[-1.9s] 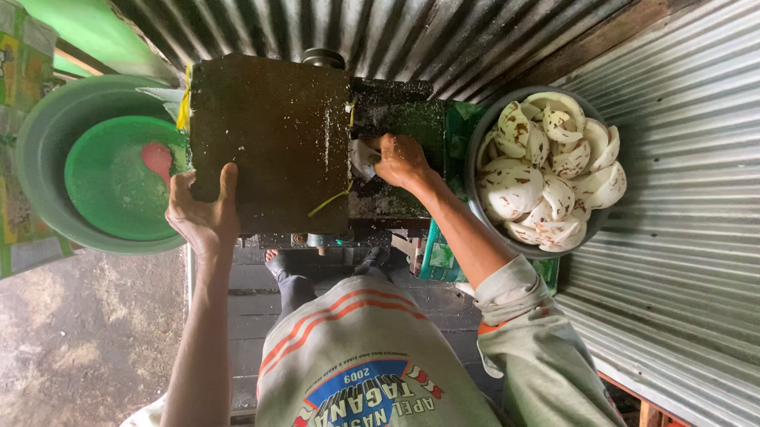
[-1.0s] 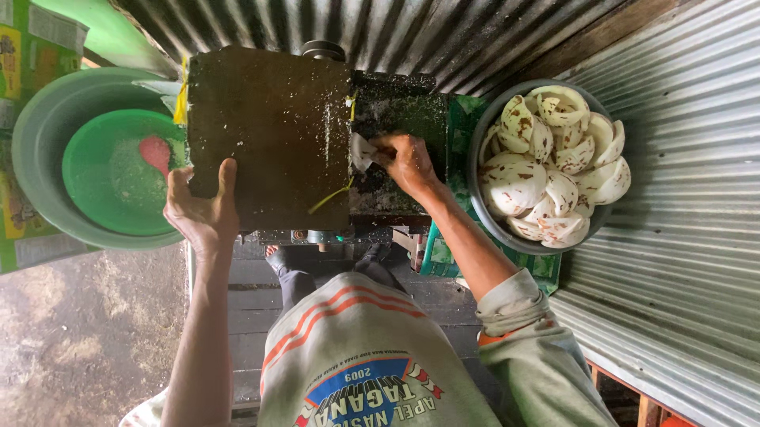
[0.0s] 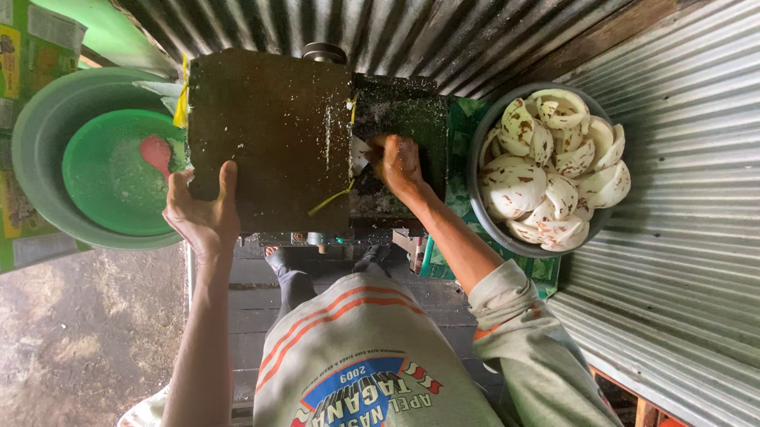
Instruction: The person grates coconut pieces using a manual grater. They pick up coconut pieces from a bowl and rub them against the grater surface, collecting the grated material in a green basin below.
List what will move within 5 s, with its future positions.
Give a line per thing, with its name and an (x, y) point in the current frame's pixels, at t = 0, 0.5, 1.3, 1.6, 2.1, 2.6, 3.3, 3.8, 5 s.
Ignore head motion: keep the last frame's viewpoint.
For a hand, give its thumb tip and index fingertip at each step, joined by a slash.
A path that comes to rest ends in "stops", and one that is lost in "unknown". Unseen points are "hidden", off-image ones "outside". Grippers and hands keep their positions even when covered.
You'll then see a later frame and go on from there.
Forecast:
curved brown-speckled coconut piece: (560, 115) (560, 115) (560, 115) (560, 115) (582, 121) (555, 128) (382, 175) (376, 173) (378, 155)
left hand: (230, 162)/(198, 172) (230, 163)/(198, 173) (228, 162)/(199, 170) (225, 166)/(199, 171) (220, 176)/(199, 194) (214, 170)/(199, 176) (233, 156)/(202, 167) stops
right hand: (380, 138)/(372, 151) (370, 146)/(367, 148) (377, 140)/(369, 146) (372, 141)/(368, 147) (582, 131)/(583, 109) (578, 135)/(568, 116) (394, 181)/(391, 160) (386, 177)/(383, 166) (395, 158)/(399, 135)

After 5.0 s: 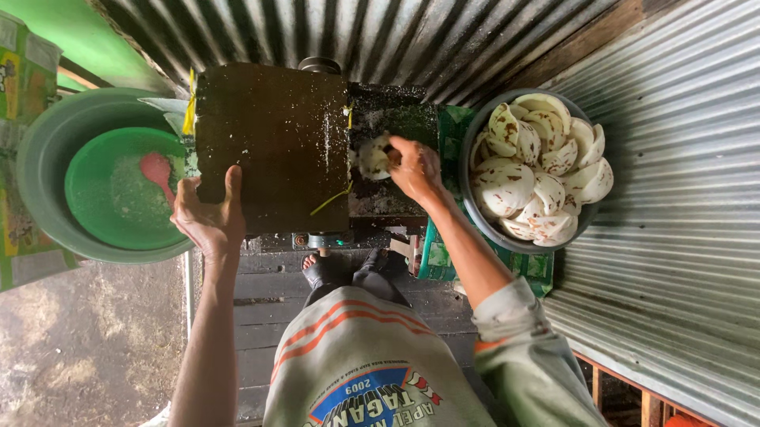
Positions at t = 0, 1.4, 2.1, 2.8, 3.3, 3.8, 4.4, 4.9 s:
curved brown-speckled coconut piece: (373, 158) (362, 152) (358, 159) (359, 164) (359, 165) (354, 162) (353, 162) (350, 167)
right hand: (389, 160)/(392, 138) (371, 165)/(369, 152) (386, 156)/(377, 161) (373, 143)/(356, 160) (376, 165)/(365, 160) (376, 149)/(363, 151) (373, 148)/(370, 161) (371, 146)/(374, 165)

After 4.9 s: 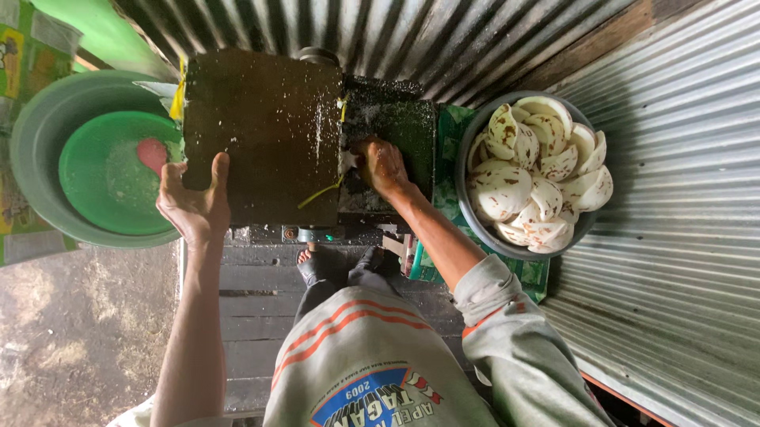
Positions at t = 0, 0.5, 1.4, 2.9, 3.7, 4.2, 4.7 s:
large brown-speckled coconut piece: (511, 134) (511, 134) (548, 125) (370, 148) (367, 151) stops
left hand: (222, 155)/(190, 167) (203, 156)/(190, 166) (215, 155)/(195, 174) (225, 159)/(192, 171) stops
right hand: (371, 140)/(373, 159) (377, 149)/(373, 149) (565, 133)/(560, 122) (377, 168)/(398, 127) (376, 173)/(392, 138) (368, 174)/(377, 135) (355, 168)/(367, 133)

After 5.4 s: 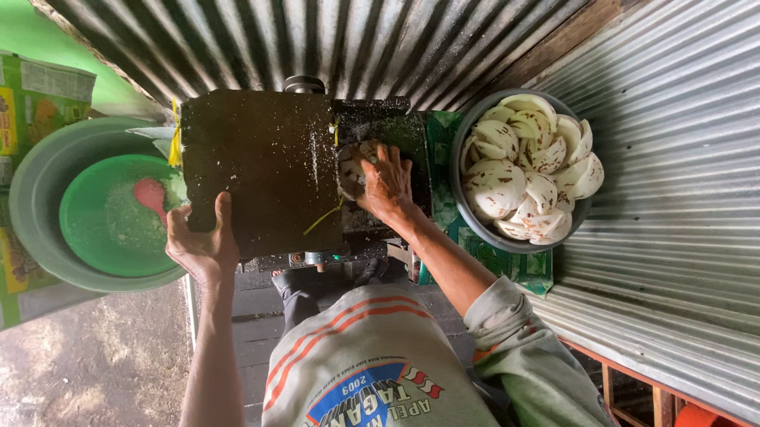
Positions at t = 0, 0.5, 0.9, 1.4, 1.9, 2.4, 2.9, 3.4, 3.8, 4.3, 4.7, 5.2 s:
left hand: (224, 193)/(195, 210) (204, 197)/(195, 216) stops
right hand: (365, 180)/(363, 163) (368, 193)/(373, 165) (371, 184)/(370, 168) (353, 191)/(363, 162) (367, 194)/(372, 166) (371, 183)/(375, 149) (372, 181)/(371, 171) (361, 183)/(361, 149) (369, 177)/(369, 141) (379, 161)/(373, 139) (364, 187)/(371, 164) (374, 179)/(373, 174)

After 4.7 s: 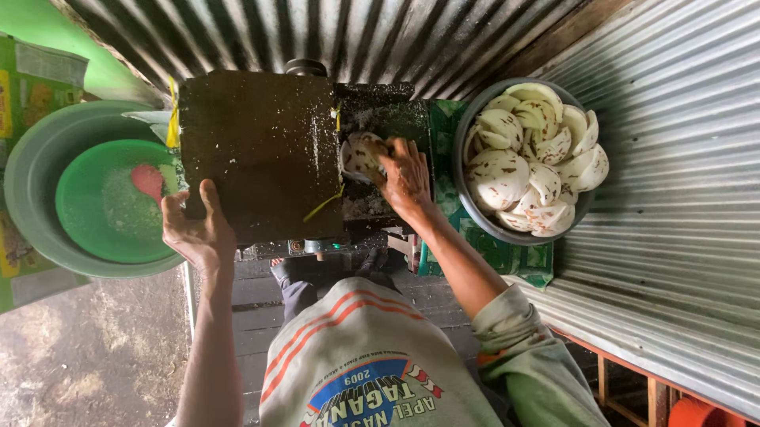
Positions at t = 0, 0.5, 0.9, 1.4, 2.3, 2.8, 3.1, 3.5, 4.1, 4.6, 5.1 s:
left hand: (207, 180)/(192, 198) (206, 181)/(192, 199) (206, 178)/(190, 197) (208, 181)/(187, 185) (204, 186)/(197, 213) (208, 183)/(195, 211) stops
right hand: (367, 175)/(374, 151) (377, 167)/(376, 162) (364, 168)/(370, 161) (373, 160)/(370, 167) (379, 147)/(368, 153) (371, 147)/(363, 149) (372, 165)/(373, 153) (381, 153)/(380, 135) (370, 154)/(368, 146) (360, 151)/(360, 149) (370, 160)/(365, 153)

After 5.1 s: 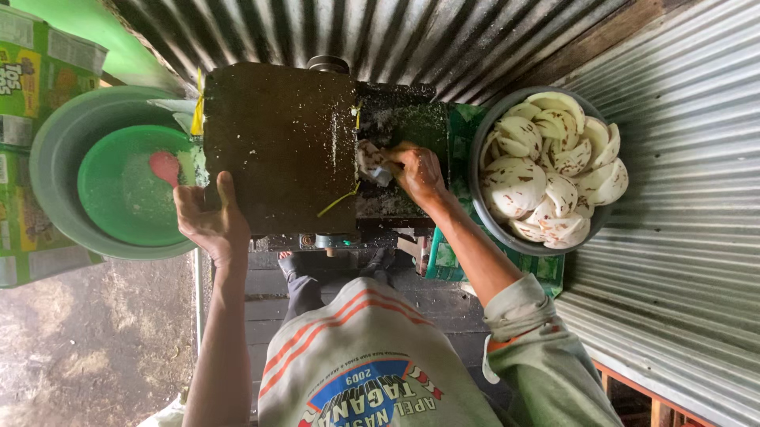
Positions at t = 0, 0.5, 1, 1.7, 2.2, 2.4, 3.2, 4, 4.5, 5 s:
left hand: (223, 173)/(207, 201) (224, 174)/(208, 202) (222, 174)/(208, 204) (224, 175)/(208, 204) (223, 172)/(204, 200) (223, 172)/(205, 200) (222, 173)/(204, 202) (218, 172)/(204, 199) (212, 175)/(198, 194) (234, 173)/(222, 182)
right hand: (386, 162)/(382, 154) (392, 160)/(385, 154) (397, 153)/(395, 164) (392, 146)/(394, 159) (395, 153)/(394, 166) (394, 151)/(388, 155) (381, 143)/(372, 150) (377, 148)/(377, 156) (489, 142)/(485, 134) (562, 219)/(588, 183)

